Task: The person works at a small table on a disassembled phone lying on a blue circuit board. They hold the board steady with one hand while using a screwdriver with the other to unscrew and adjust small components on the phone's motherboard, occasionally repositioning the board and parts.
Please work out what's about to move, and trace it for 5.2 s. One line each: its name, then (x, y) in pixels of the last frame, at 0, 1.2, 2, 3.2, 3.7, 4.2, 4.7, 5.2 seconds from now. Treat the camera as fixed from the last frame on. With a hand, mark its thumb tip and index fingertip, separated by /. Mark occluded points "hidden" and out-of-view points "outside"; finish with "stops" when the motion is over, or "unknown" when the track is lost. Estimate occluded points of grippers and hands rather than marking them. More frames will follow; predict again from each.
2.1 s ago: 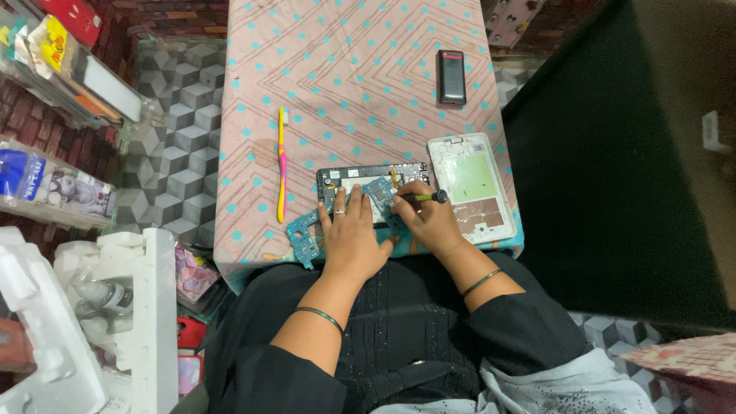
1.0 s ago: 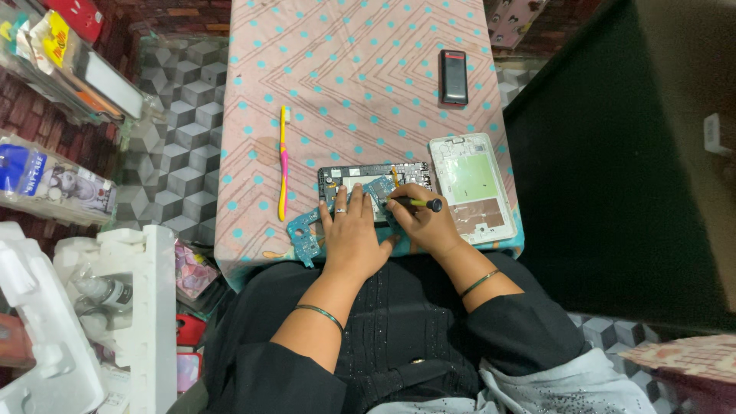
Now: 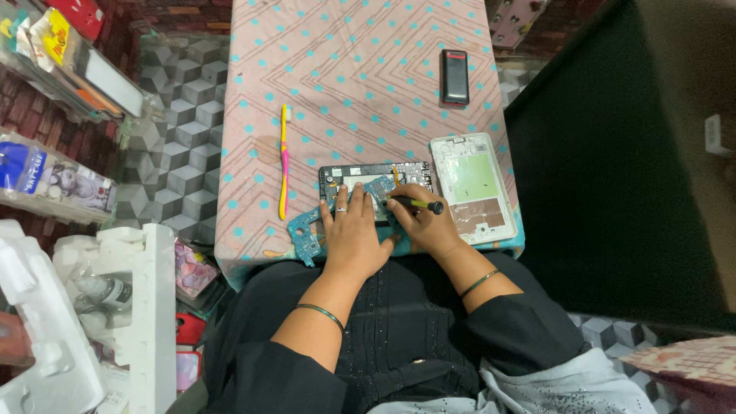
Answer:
yellow and black screwdriver: (417, 204) (418, 201) (426, 196) (410, 200) (436, 195) (428, 211) (427, 195) (426, 199)
right hand: (390, 205)/(393, 194) (391, 204)/(395, 197) (399, 196)/(400, 192) (387, 204)/(386, 195) (408, 195)/(410, 190) (403, 213)/(405, 206) (400, 194)/(401, 187) (398, 193)/(399, 188)

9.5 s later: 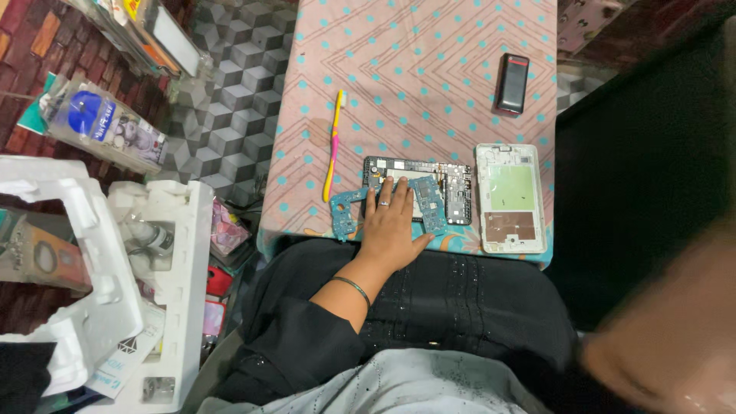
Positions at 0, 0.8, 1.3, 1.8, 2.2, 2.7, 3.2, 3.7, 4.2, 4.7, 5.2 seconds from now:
right hand: outside (435, 186)/(437, 175) (439, 190)/(441, 183) (434, 195)/(439, 185) (432, 197)/(436, 187) (432, 196)/(435, 188) (436, 196)/(437, 189) (434, 198)/(437, 190) (436, 197)/(436, 192) (433, 199)/(437, 188) (436, 195)/(437, 185)

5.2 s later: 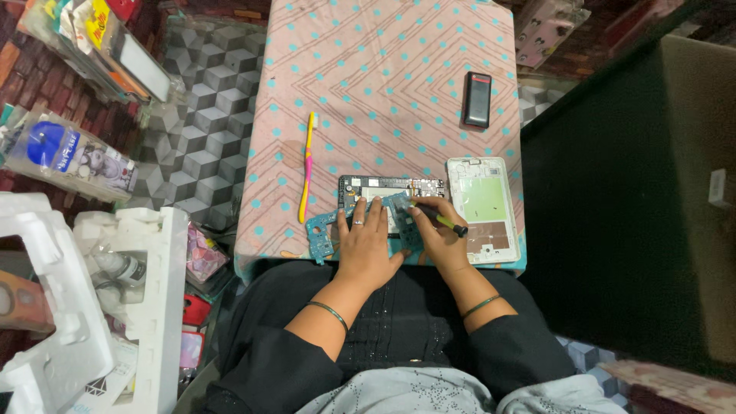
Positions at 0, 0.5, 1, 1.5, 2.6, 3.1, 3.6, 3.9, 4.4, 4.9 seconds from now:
yellow and black screwdriver: (442, 220) (426, 208) (425, 207) (426, 209) (432, 216) stops

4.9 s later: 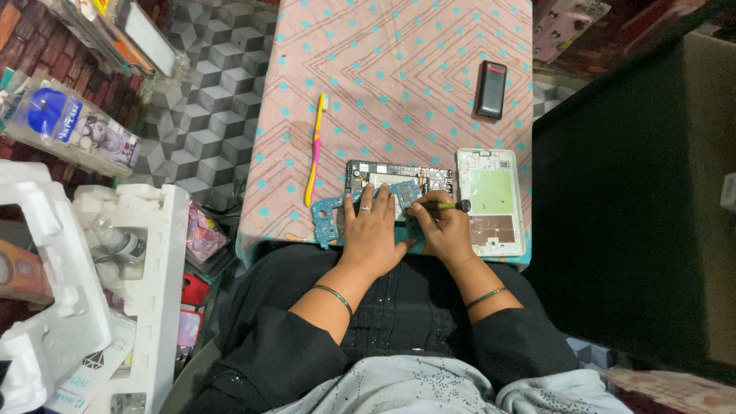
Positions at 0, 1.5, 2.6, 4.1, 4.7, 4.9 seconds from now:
yellow and black screwdriver: (443, 206) (443, 204) (449, 201) (450, 204) (465, 203) (448, 210)
right hand: (415, 207)/(420, 202) (417, 200)/(423, 197) (419, 198)/(423, 195) (421, 198)/(424, 193) (432, 197)/(435, 189) (418, 207)/(419, 198)

